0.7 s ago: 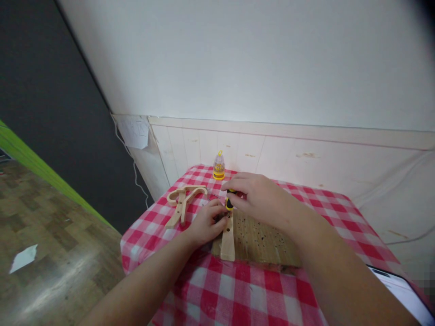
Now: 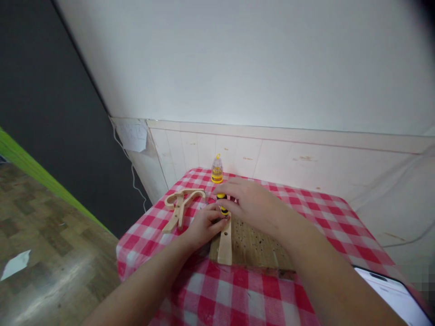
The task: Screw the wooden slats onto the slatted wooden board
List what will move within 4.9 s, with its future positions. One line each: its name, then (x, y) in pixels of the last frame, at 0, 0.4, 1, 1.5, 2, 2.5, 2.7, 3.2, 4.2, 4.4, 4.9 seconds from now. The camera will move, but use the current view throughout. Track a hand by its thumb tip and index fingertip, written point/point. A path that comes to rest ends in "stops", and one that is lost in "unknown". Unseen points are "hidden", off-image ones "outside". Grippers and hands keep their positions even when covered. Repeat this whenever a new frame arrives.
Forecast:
right hand: (220, 200)/(214, 199) (221, 201)/(210, 199) (222, 207)/(222, 213) (220, 198)/(226, 196) (221, 199)/(218, 197) (225, 201)/(222, 204) (221, 201)/(215, 195) (216, 205)/(209, 200) (219, 202)/(226, 202) (218, 201)/(215, 203) (219, 197)/(217, 200)

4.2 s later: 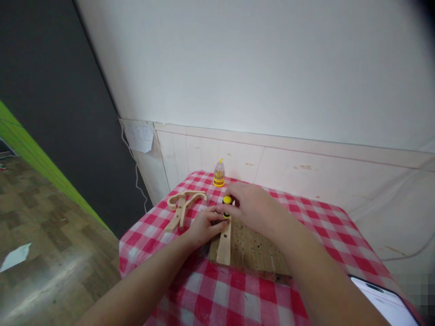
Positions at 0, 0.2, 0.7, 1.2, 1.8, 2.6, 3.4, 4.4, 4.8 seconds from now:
right hand: (220, 204)/(228, 205) (220, 203)/(217, 205) (221, 200)/(219, 203) (219, 202)/(225, 203) (218, 206)/(224, 206) (219, 209)/(215, 206) (225, 201)/(219, 204) (223, 203)/(221, 200) (223, 203)/(226, 202)

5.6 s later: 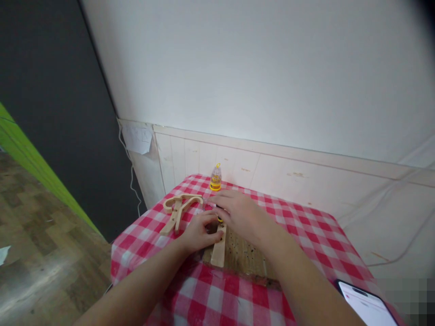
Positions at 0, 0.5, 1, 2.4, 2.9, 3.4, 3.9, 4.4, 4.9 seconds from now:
right hand: (215, 209)/(210, 209) (211, 211)/(218, 209) (220, 211)/(223, 213) unknown

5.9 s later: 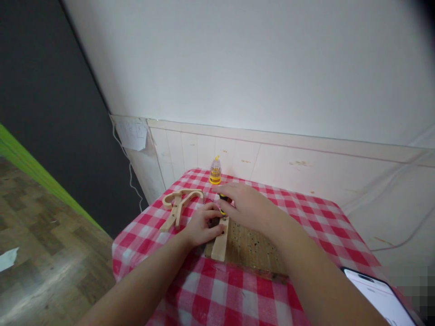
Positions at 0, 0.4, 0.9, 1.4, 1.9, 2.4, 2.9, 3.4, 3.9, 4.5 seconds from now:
right hand: (221, 199)/(215, 199) (218, 199)/(225, 203) (221, 202)/(216, 206) (226, 198)/(219, 202) (225, 198)/(217, 201) (225, 199)/(215, 199) (213, 202)/(218, 199) (212, 201)/(216, 202) (220, 196)/(213, 195) (218, 197)/(217, 200)

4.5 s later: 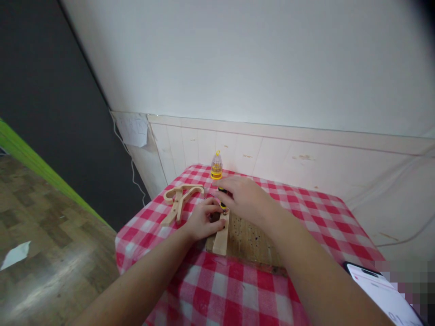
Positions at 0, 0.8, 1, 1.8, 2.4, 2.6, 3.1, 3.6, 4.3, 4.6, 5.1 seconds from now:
yellow and black screwdriver: (223, 198) (225, 204) (225, 200) (211, 201) (224, 200) (221, 199) (226, 198) (250, 169) (265, 190) (264, 202) (263, 206)
left hand: (225, 222)/(226, 216) (225, 222)/(227, 217) (225, 221)/(227, 216) (223, 221)/(223, 219) (225, 222)/(226, 217) (224, 222)/(227, 215) (225, 221)/(227, 216) (218, 218)/(226, 212) (217, 218)/(226, 212) (214, 213)/(223, 208) (213, 211)/(223, 209)
right hand: (218, 193)/(217, 196) (224, 196)/(224, 199) (218, 193)/(227, 195) (216, 197)/(222, 190) (216, 197)/(220, 191) (215, 196)/(218, 190) (219, 188)/(220, 192) (257, 157)/(250, 160) (265, 197)/(268, 197) (268, 209)/(264, 208) (266, 215)/(255, 214)

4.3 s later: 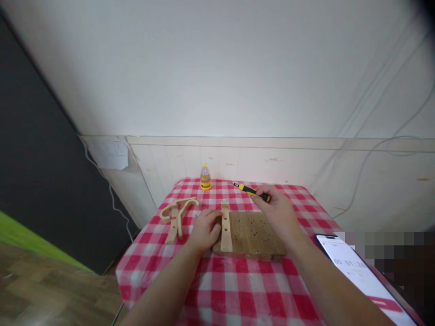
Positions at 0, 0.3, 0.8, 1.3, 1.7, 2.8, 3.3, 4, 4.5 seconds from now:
yellow and black screwdriver: (252, 191) (253, 201) (253, 205) (254, 202) (252, 203) (262, 197) (259, 201) (243, 213) (247, 211)
curved wooden slat: (180, 212) (180, 212) (180, 212) (187, 205) (186, 204) (239, 214) (248, 219) (245, 231) (243, 232)
left hand: (217, 225)/(224, 217) (213, 221)/(220, 214) (212, 219)/(220, 215) (190, 210)/(191, 207) (185, 211)/(184, 210) (241, 203)/(235, 196) (215, 190)/(216, 192) (229, 202)/(232, 206) (227, 202)/(228, 203)
right hand: (254, 197)/(255, 197) (257, 206)/(254, 206) (256, 211)/(248, 213) (259, 209)/(251, 211) (257, 208)/(249, 207) (252, 202)/(246, 206) (249, 208)/(247, 211) (243, 216)/(243, 217) (242, 220)/(246, 218)

